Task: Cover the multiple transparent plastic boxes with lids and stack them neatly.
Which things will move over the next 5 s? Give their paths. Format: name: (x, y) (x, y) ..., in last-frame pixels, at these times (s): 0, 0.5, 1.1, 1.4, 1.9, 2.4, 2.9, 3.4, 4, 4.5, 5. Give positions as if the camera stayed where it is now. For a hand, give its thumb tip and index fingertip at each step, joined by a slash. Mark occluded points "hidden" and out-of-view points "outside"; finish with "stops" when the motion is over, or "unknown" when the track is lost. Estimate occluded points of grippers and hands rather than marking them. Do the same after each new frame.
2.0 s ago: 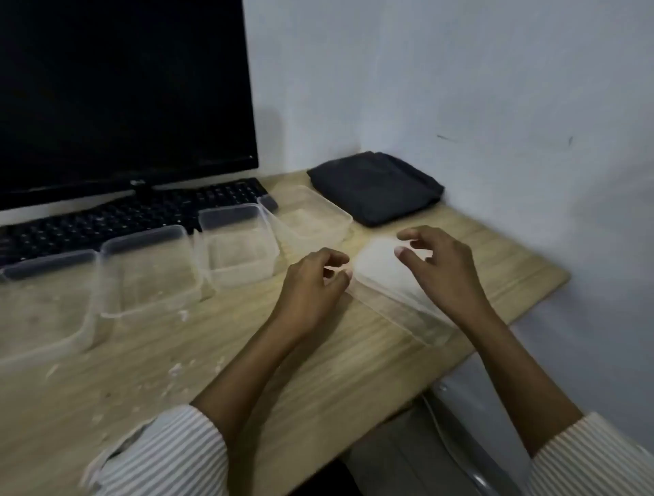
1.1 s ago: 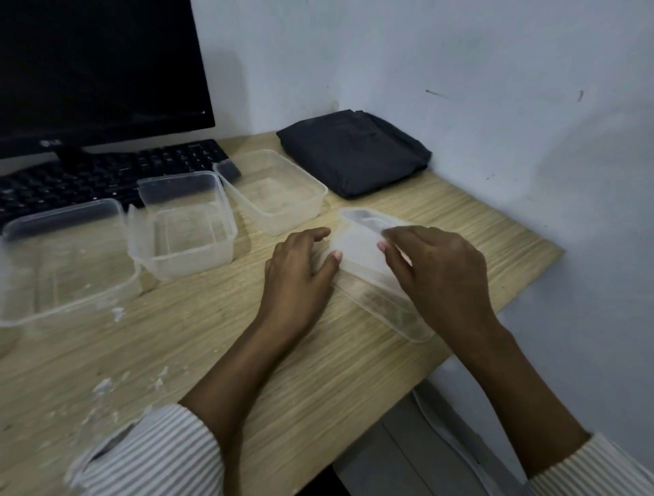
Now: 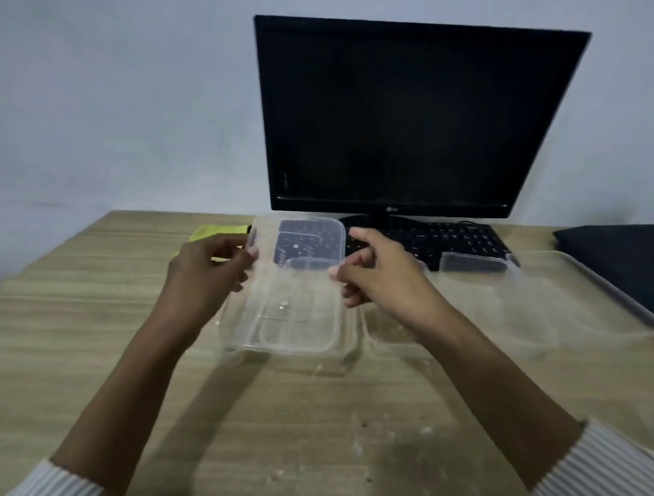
clear plastic lid: (293, 284) (216, 306) (208, 306) (215, 310) (220, 310) (206, 308) (211, 310) (195, 312) stops
left hand: (253, 249)/(255, 238) (188, 272)/(194, 265) (174, 276)/(181, 269) (180, 276)/(186, 268) (182, 279)/(186, 273) (184, 284)/(201, 258) (188, 282)/(202, 261) (187, 266)/(195, 253) (480, 324)/(486, 309) outside outside
right hand: (332, 272)/(344, 229) (254, 294)/(257, 276) (242, 293)/(255, 265) (256, 260)/(262, 263) (255, 263)/(255, 261) (185, 346)/(199, 327) (214, 345)/(218, 354) (227, 323)/(221, 312) (537, 345)/(538, 317) outside outside

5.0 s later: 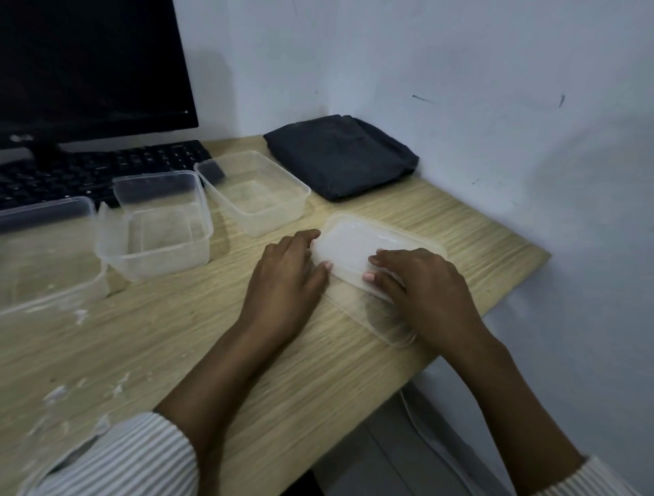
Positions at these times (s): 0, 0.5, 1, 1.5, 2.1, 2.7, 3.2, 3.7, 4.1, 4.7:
clear plastic lid: (373, 256) (315, 182) outside outside outside outside outside outside outside outside
left hand: (330, 260)/(320, 228) (292, 222)/(272, 197) outside outside outside outside outside outside outside outside
right hand: (369, 268)/(371, 260) (374, 174)/(363, 180) (89, 203)/(106, 153) outside outside outside outside outside outside outside

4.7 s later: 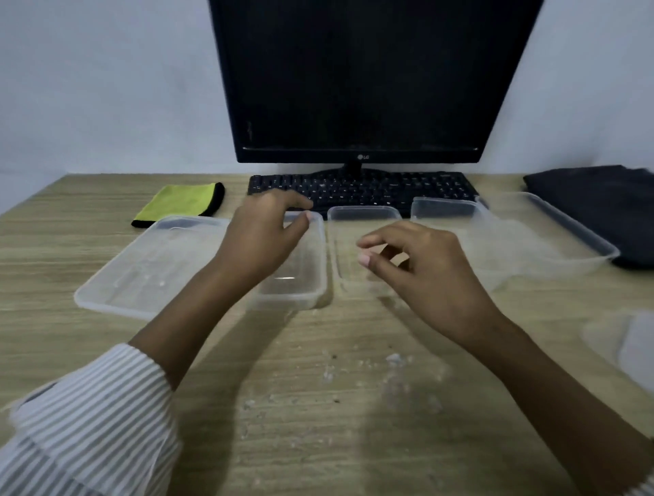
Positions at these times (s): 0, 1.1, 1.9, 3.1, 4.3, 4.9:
clear plastic lid: (636, 348) outside outside (375, 243) (371, 251) (359, 248)
left hand: (317, 210)/(318, 200) outside (614, 266)/(591, 246) (354, 227)/(335, 205) (362, 289)/(359, 275) (420, 281)/(414, 271)
right hand: (367, 254)/(363, 243) outside outside (405, 200)/(398, 208) (395, 207)/(387, 211) (445, 258)/(439, 245)

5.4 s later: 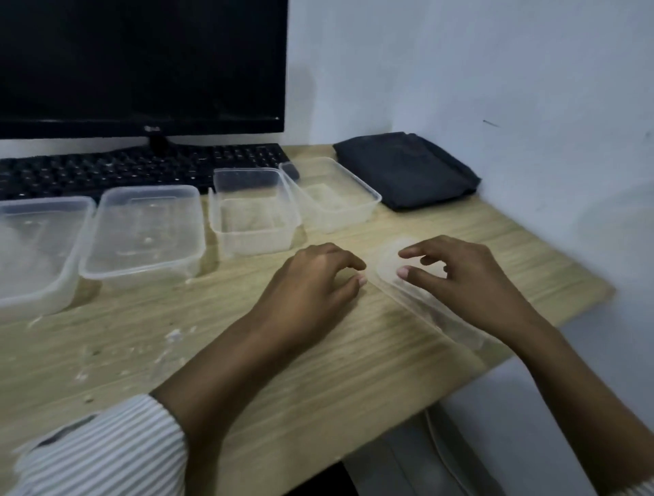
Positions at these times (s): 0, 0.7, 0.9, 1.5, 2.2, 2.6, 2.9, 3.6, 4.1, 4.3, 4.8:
clear plastic lid: (434, 286) (433, 278) (441, 276) (352, 207) (259, 198) (253, 194) (251, 199) (257, 210) (260, 208) (257, 205) (254, 205)
left hand: (368, 273)/(369, 260) (398, 282)/(386, 244) (397, 278)/(384, 242) (302, 209)/(281, 176) (227, 192)/(216, 165) (255, 219)/(251, 195) (240, 245)/(252, 218) (240, 249)/(248, 237) (232, 186)/(239, 183) (225, 173)/(227, 170) (230, 178)/(229, 175)
right hand: (401, 272)/(400, 254) (428, 292)/(426, 274) (457, 256)/(457, 259) (393, 165)/(390, 154) (286, 163)/(281, 162) (281, 168)/(277, 167) (276, 166)/(278, 171) (277, 172)/(270, 176) (274, 169)/(273, 163) (276, 210)/(280, 203) (282, 228)/(285, 217)

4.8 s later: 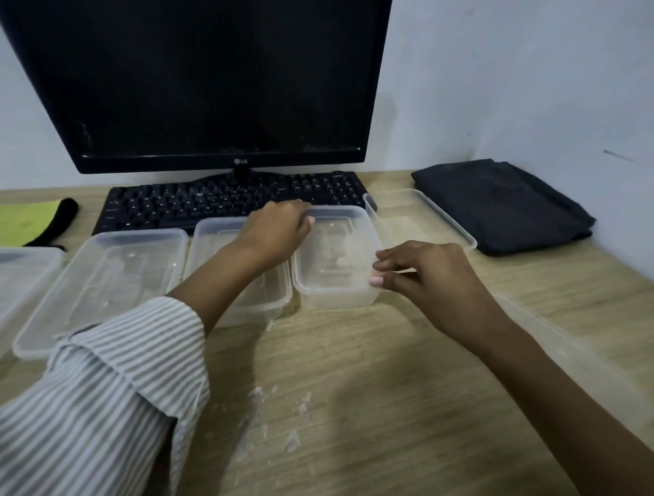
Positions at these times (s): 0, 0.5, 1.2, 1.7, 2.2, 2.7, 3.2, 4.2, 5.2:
clear plastic lid: (572, 363) (572, 363) (567, 381) (621, 295) (461, 212) (427, 219) (421, 220) (418, 222) (428, 220)
transparent plastic box: (419, 222) (419, 222) (419, 222) (419, 222) (419, 222) (419, 222) (419, 222) (419, 222) (424, 236)
left hand: (313, 215)/(309, 210) (407, 255)/(410, 245) (491, 357)/(473, 318) (496, 267)/(461, 217) (403, 199)/(389, 180) (382, 196)/(373, 195) (379, 191)/(373, 197) (377, 194)/(370, 201) (401, 205)/(368, 221)
right hand: (369, 278)/(370, 264) (510, 298)/(500, 287) (536, 422)/(538, 350) (650, 261)/(615, 262) (490, 202)/(477, 191) (455, 214)/(446, 210) (453, 219)/(447, 210) (447, 220)/(446, 209) (458, 222)/(454, 206)

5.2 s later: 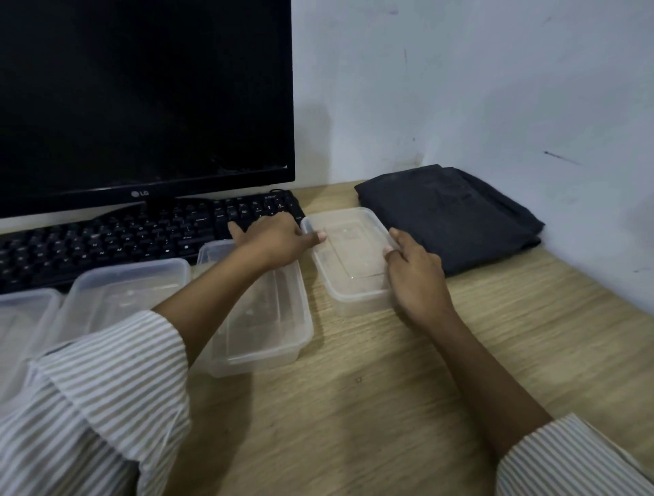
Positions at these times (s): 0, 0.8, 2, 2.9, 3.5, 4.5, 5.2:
clear plastic lid: (123, 295) (123, 295) (123, 295) (123, 295) (163, 336) outside outside
clear plastic lid: (257, 305) (257, 305) (257, 305) (46, 312) (108, 305) outside outside
clear plastic lid: (353, 252) (364, 238) (263, 264) (56, 252) (121, 248) outside outside
transparent plastic box: (354, 268) (363, 257) (239, 292) outside (34, 291) outside outside
transparent plastic box: (257, 321) (257, 321) (257, 321) (51, 344) (111, 334) outside outside
transparent plastic box: (124, 306) (124, 306) (124, 306) (124, 306) (160, 356) outside outside
left hand: (331, 230)/(296, 251) (349, 236)/(335, 223) (219, 252)/(220, 257) outside/(44, 253) outside/(92, 242) outside outside
right hand: (394, 245)/(391, 226) (406, 228)/(396, 210) (306, 258)/(290, 266) (99, 209)/(132, 242) (179, 215)/(148, 257) outside outside

